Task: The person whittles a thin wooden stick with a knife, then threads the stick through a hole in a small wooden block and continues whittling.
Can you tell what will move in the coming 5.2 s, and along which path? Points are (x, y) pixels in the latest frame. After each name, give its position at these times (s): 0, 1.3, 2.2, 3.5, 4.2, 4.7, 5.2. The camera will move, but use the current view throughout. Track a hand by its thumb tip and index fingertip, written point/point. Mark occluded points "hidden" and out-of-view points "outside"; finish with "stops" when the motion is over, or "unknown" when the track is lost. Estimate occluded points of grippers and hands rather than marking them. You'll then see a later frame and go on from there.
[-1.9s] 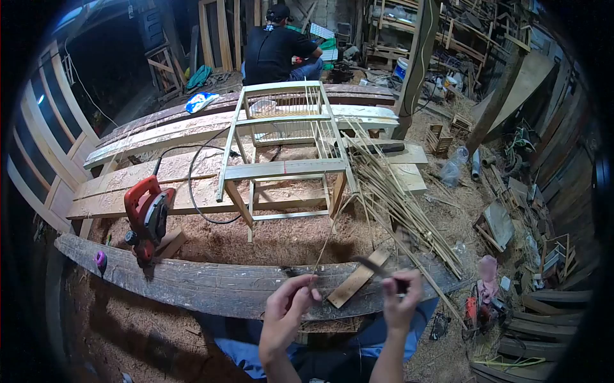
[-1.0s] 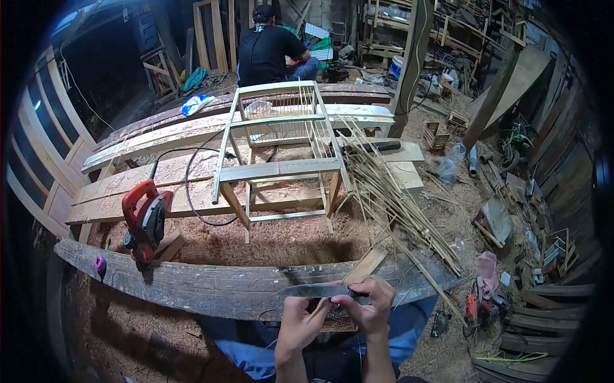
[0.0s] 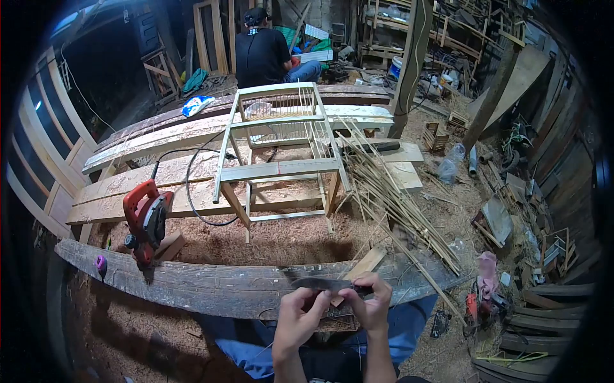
knife with dark handle: (332, 285) (329, 287) (335, 279) (349, 277) (326, 283) (325, 285) (326, 289)
thin wooden stick: (343, 272) (342, 278) (320, 262) (324, 263) (335, 268) (338, 276) (339, 281)
left hand: (327, 291)/(329, 285) (331, 294)/(333, 290) (310, 281)/(314, 273) (315, 284)/(318, 272) (323, 286)/(326, 273) (326, 287)/(329, 278) (328, 290)/(331, 283)
right hand: (334, 290)/(354, 282) (334, 293)/(355, 283) (339, 283)/(359, 278) (349, 282)/(367, 279) (329, 289)/(349, 285) (326, 290)/(348, 285) (328, 295)/(351, 286)

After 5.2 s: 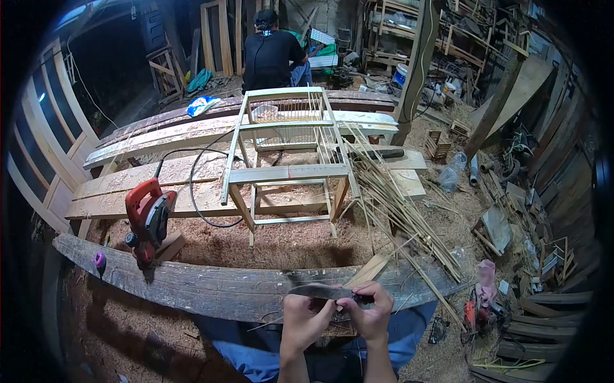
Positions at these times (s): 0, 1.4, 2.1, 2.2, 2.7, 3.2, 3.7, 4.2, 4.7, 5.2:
knife with dark handle: (332, 293) (325, 289) (401, 261) (379, 270) (322, 291) (325, 292) (332, 294) (377, 269) (322, 289) (331, 290)
thin wooden stick: (345, 285) (345, 277) (303, 258) (314, 263) (340, 277) (344, 274) (348, 279) (309, 264) (339, 274) (339, 278)
left hand: (334, 295)/(337, 287) (330, 288)/(332, 279) (286, 284)/(289, 276) (302, 282)/(305, 275) (327, 291)/(330, 282) (332, 296)/(334, 284) (336, 298)/(336, 291) (302, 286)/(306, 283) (323, 292)/(326, 285) (323, 296)/(324, 292)
right hand: (335, 299)/(357, 291) (329, 296)/(351, 286) (400, 267)/(411, 271) (379, 276)/(391, 276) (327, 299)/(349, 288) (331, 299)/(351, 290) (341, 300)/(363, 290) (374, 273)/(388, 271) (327, 297)/(347, 288) (335, 295)/(357, 287)

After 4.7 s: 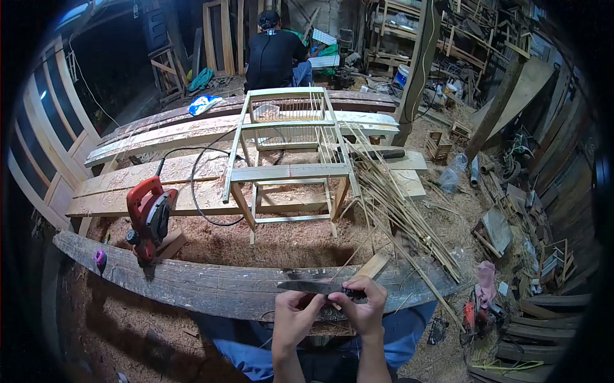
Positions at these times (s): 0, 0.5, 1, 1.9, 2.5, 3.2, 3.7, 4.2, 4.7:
knife with dark handle: (322, 287) (331, 288) (369, 269) (328, 288) (401, 254) (327, 288) (360, 273) (368, 283) (403, 273)
thin wooden stick: (339, 273) (339, 277) (325, 265) (343, 276) (290, 265) (340, 269) (346, 269) (345, 284) (335, 288)
left hand: (323, 290)/(326, 283) (322, 295)/(324, 291) (311, 285)/(312, 276) (329, 293)/(328, 288) (281, 288)/(283, 280) (326, 287)/(330, 283) (330, 297)/(334, 296) (333, 289)/(335, 280) (302, 293)/(305, 287)
right hand: (326, 295)/(347, 286) (334, 293)/(357, 286) (372, 277)/(387, 277) (334, 292)/(354, 285) (396, 266)/(407, 269) (331, 295)/(351, 287) (360, 279)/(377, 278) (350, 277)/(366, 262) (383, 273)/(422, 255)

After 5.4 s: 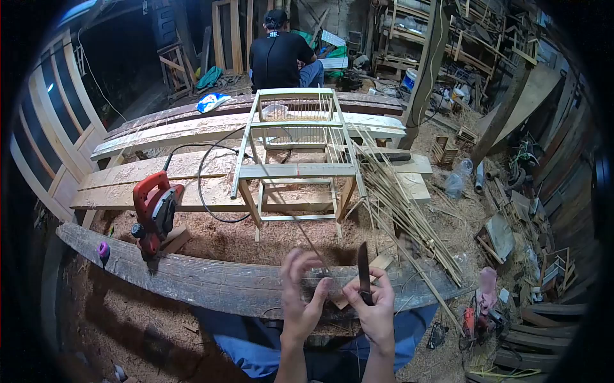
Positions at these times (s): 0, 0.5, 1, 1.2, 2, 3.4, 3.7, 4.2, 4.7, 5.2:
knife with dark handle: (364, 273) (379, 262) (333, 280) (334, 283) (397, 263) (372, 266) (387, 270) (331, 286) (338, 289) (412, 257)
thin wooden stick: (312, 245) (328, 235) (343, 259) (351, 270) (340, 272) (344, 267) (324, 250) (354, 266) (359, 264) (319, 257)
left hand: (327, 276)/(317, 259) (339, 278)/(344, 275) (331, 279)/(335, 269) (337, 288)/(342, 274) (321, 293)/(327, 288) (318, 294)/(324, 286) (305, 278)/(312, 270) (335, 284)/(339, 275) (331, 295)/(336, 288) (288, 293)/(295, 286)
right hand: (346, 287)/(361, 270) (347, 284)/(362, 272) (343, 287)/(352, 281) (341, 291)/(355, 283) (395, 270)/(404, 271) (375, 273)/(388, 273) (389, 275)/(398, 275) (337, 292)/(353, 285) (343, 294)/(363, 288) (413, 264)/(420, 267)

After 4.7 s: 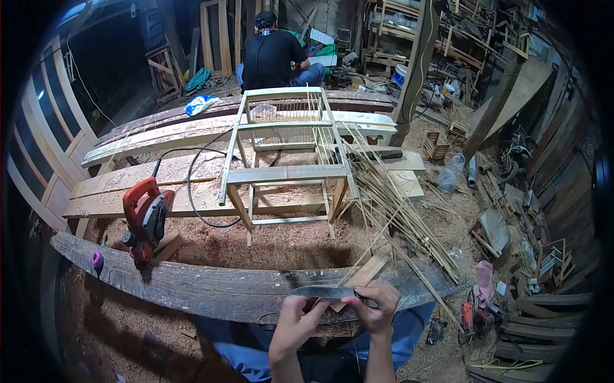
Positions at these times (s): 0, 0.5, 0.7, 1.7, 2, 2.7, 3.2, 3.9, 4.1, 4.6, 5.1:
knife with dark handle: (333, 293) (408, 257) (388, 271) (367, 262) (358, 272) (353, 274) (353, 275) (410, 257) (380, 261) (317, 296) (386, 271)
thin wooden stick: (354, 266) (313, 262) (311, 256) (319, 265) (313, 259) (321, 258) (348, 268) (316, 269) (322, 257) (348, 269) (329, 265)
left hand: (326, 299)/(331, 292) (282, 300)/(289, 292) (298, 289)/(304, 276) (309, 283)/(312, 276) (306, 275)/(307, 268) (313, 276)/(310, 261) (328, 293)/(327, 285) (295, 291)/(301, 279) (306, 285)/(309, 274) (323, 296)/(326, 290) (313, 291)/(319, 291)
right hand: (339, 298)/(359, 291) (408, 264)/(416, 267) (388, 277)/(400, 278) (371, 269)/(388, 266) (365, 277)/(380, 275) (358, 280)/(373, 277) (354, 282)/(373, 277) (408, 264)/(415, 266) (381, 271)/(390, 269) (328, 302)/(338, 292) (387, 278)/(395, 276)

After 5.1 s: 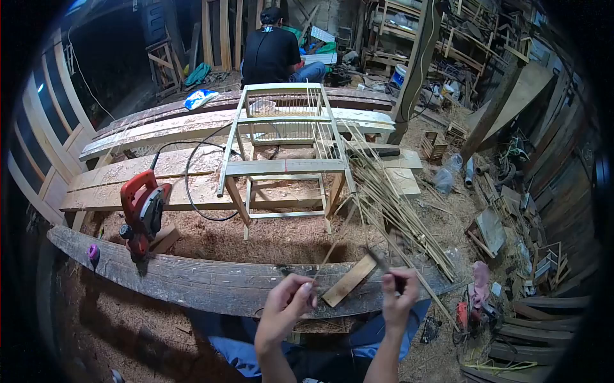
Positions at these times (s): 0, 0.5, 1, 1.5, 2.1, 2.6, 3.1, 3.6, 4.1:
knife with dark handle: (382, 266) (320, 294) (327, 291) (346, 279) (324, 292) (357, 275) (320, 290) (323, 293) (392, 253)
thin wooden stick: (325, 259) (350, 269) (345, 264) (334, 260) (353, 265) (324, 256) (353, 267) (353, 268) (320, 269)
left hand: (309, 284)/(315, 285) (324, 293)/(327, 288) (327, 293)/(328, 289) (317, 282)/(321, 273) (329, 291)/(334, 279) (301, 284)/(307, 271) (323, 291)/(327, 278) (327, 292)/(331, 279) (288, 294)/(294, 286)
right hand: (383, 273)/(391, 271) (328, 300)/(341, 289) (335, 293)/(350, 285) (350, 280)/(364, 276) (333, 298)/(348, 288) (362, 280)/(373, 279) (327, 297)/(343, 290) (331, 300)/(346, 290) (392, 261)/(400, 265)

